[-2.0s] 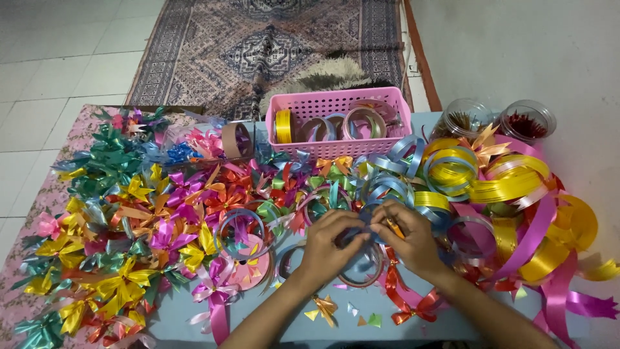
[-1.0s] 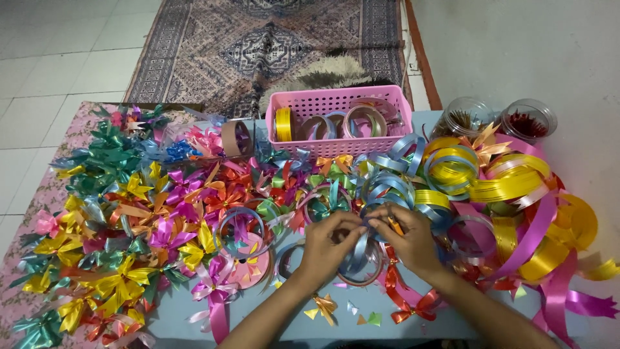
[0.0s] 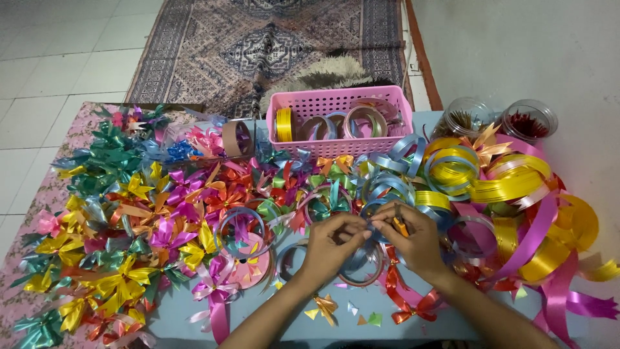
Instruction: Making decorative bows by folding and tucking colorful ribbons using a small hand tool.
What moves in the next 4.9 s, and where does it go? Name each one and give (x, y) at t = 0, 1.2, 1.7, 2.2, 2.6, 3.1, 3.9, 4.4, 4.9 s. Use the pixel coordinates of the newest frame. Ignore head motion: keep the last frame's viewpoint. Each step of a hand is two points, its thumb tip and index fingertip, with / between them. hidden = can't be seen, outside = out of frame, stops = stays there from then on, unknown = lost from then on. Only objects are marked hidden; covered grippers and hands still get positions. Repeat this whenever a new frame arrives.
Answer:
orange-handled thread snips: (401, 226) (398, 241) (400, 228) (398, 226) (397, 227) (378, 229) (363, 235) (359, 240) (357, 237)
light blue ribbon strip: (364, 252) (355, 280) (353, 259) (353, 264) (355, 260) (352, 249) (334, 238) stops
left hand: (370, 235)/(366, 225) (362, 248)/(364, 245) (364, 239)/(365, 230) (363, 237)/(366, 232) (364, 235)/(365, 232) (354, 223)/(352, 220) (336, 210)/(336, 211) stops
right hand: (377, 223)/(373, 223) (378, 243)/(374, 245) (376, 229)/(372, 229) (373, 227)/(372, 222) (373, 229)/(372, 225) (381, 219)/(361, 218) (362, 260)/(355, 218) (358, 264)/(351, 226) (355, 262)/(351, 224)

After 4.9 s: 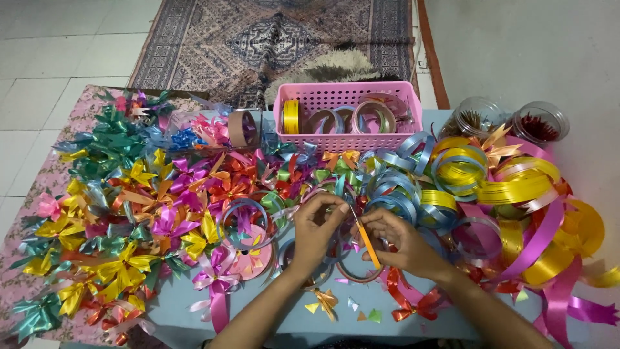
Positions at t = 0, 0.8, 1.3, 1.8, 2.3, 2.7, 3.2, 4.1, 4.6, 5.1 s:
orange-handled thread snips: (363, 234) (362, 231) (362, 229) (366, 225) (420, 192) (428, 195) (439, 198) (401, 162) (419, 157) (441, 148)
light blue ribbon strip: (339, 236) (339, 236) (339, 235) (338, 233) (269, 197) (251, 183) (255, 189) (266, 202) stops
light blue ribbon strip: (391, 207) (391, 207) (391, 207) (391, 207) (391, 207) (391, 207) (388, 210) (380, 191) (375, 181) (377, 164)
left hand: (348, 206)/(346, 207) (348, 207)/(345, 207) (349, 207)/(346, 207) (349, 206)/(347, 206) (292, 179)/(290, 180) (261, 175)/(255, 169) (290, 172)/(286, 164) (363, 174)/(367, 163) (340, 170)/(343, 159) (338, 167)/(341, 160)
right hand: (361, 259)/(358, 220) (361, 254)/(357, 220) (361, 252)/(357, 218) (363, 243)/(362, 210) (405, 198)/(397, 188) (410, 194)/(403, 191) (414, 184)/(402, 182) (388, 170)/(384, 156) (403, 163)/(399, 159) (419, 147)/(414, 140)

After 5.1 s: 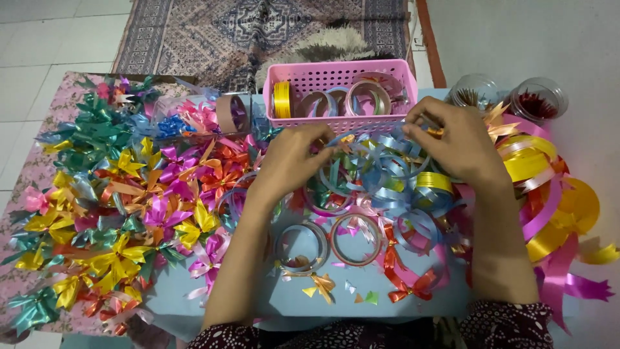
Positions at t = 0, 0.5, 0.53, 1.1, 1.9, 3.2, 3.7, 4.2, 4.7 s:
orange-handled thread snips: (435, 132) (439, 129) (439, 129) (433, 138) (421, 151) (463, 145) (470, 140) (435, 157) (430, 153)
light blue ribbon strip: (368, 147) (360, 126) (360, 125) (366, 158) (372, 186) (309, 126) (302, 150) (350, 207) (359, 186)
left hand: (330, 154)/(333, 146) (319, 142)/(331, 135) (318, 140)/(332, 134) (343, 146)/(350, 120) (371, 170)/(368, 159) (215, 87)/(205, 87) (225, 90)/(215, 85) (344, 148)/(345, 139) (358, 163)/(367, 149)
right hand: (413, 131)/(408, 124) (415, 125)/(411, 122) (414, 126)/(411, 122) (395, 139)/(398, 122) (381, 152)/(382, 148) (418, 151)/(412, 147) (425, 143)/(423, 134) (392, 167)/(393, 152) (390, 153)/(376, 127)

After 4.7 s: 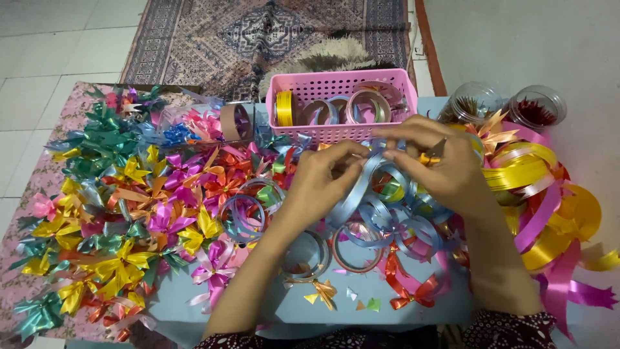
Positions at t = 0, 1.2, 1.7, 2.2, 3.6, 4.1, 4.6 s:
orange-handled thread snips: (429, 158) (421, 163) (420, 164) (422, 164) (434, 174) stops
light blue ribbon strip: (356, 192) (356, 190) (357, 191) (357, 192) (342, 207) (340, 214) (347, 213)
left hand: (358, 168)/(367, 155) (369, 172)/(370, 163) (367, 173)/(370, 167) (368, 173)/(370, 166) (367, 177)/(366, 171) (367, 192)/(371, 179) (369, 183)/(371, 173)
right hand: (390, 158)/(375, 132) (386, 166)/(385, 160) (386, 168)/(385, 161) (385, 169)/(384, 164) (394, 175)/(387, 167) (392, 176)/(387, 179) (391, 171)/(388, 172)

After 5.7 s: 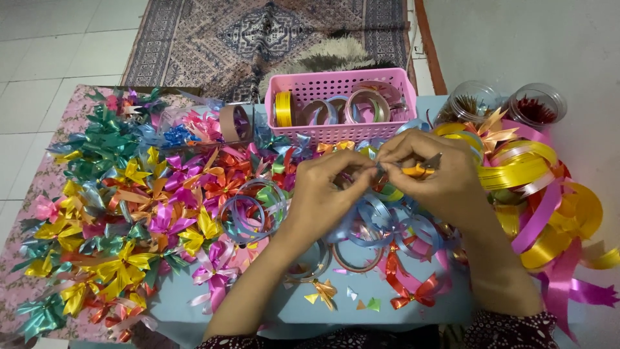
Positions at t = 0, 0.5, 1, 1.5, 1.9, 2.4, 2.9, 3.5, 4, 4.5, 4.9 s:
orange-handled thread snips: (418, 170) (426, 163) (426, 167) (430, 168) (435, 165) (436, 165) (425, 162) (427, 159) (427, 160) (437, 136) (380, 160)
light blue ribbon strip: (350, 215) (346, 215) (350, 215) (357, 200) (355, 205) (355, 209) (355, 210) (350, 215) (346, 215) (340, 215) (334, 192)
left hand: (374, 173)/(374, 168) (373, 171)/(371, 165) (374, 170)/(372, 164) (370, 170)/(372, 166) (372, 172)/(373, 167) (372, 178)/(374, 173) (369, 171)/(375, 169) (372, 170)/(376, 167) (370, 171)/(376, 169) (365, 165)/(369, 164) (349, 151)/(347, 147)
right hand: (384, 164)/(387, 162) (389, 161)/(394, 151) (386, 161)/(381, 156) (390, 163)/(385, 164) (393, 165)/(385, 168) (395, 165)/(389, 169) (386, 158)/(381, 161) (390, 158)/(383, 152) (388, 161)/(381, 146) (404, 143)/(408, 111) (394, 179)/(373, 136)

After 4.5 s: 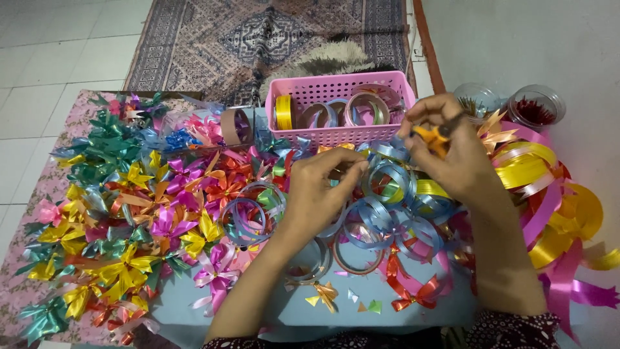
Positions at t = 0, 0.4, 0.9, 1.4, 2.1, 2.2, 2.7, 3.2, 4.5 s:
orange-handled thread snips: (436, 138) (379, 162) (368, 171) (366, 175) (363, 175) (363, 175) (365, 174) (366, 173) hidden
light blue ribbon strip: (340, 215) (335, 193) (336, 186) (334, 185) (335, 186) (335, 186) (335, 186) (336, 191) (247, 216)
left hand: (365, 166)/(368, 165) (349, 153)/(347, 148) (338, 146)/(336, 144) (335, 147)/(333, 147) (338, 147)/(336, 152) (337, 146)/(335, 152) (339, 145)/(336, 151) (342, 150)/(339, 155) (262, 161)/(256, 140)
right hand: (403, 144)/(407, 113) (393, 180)/(373, 137) (382, 192)/(365, 160) (374, 202)/(358, 164) (371, 201)/(356, 164) (371, 201)/(356, 166) (372, 198)/(357, 166) (373, 194)/(361, 166) (371, 208)/(383, 201)

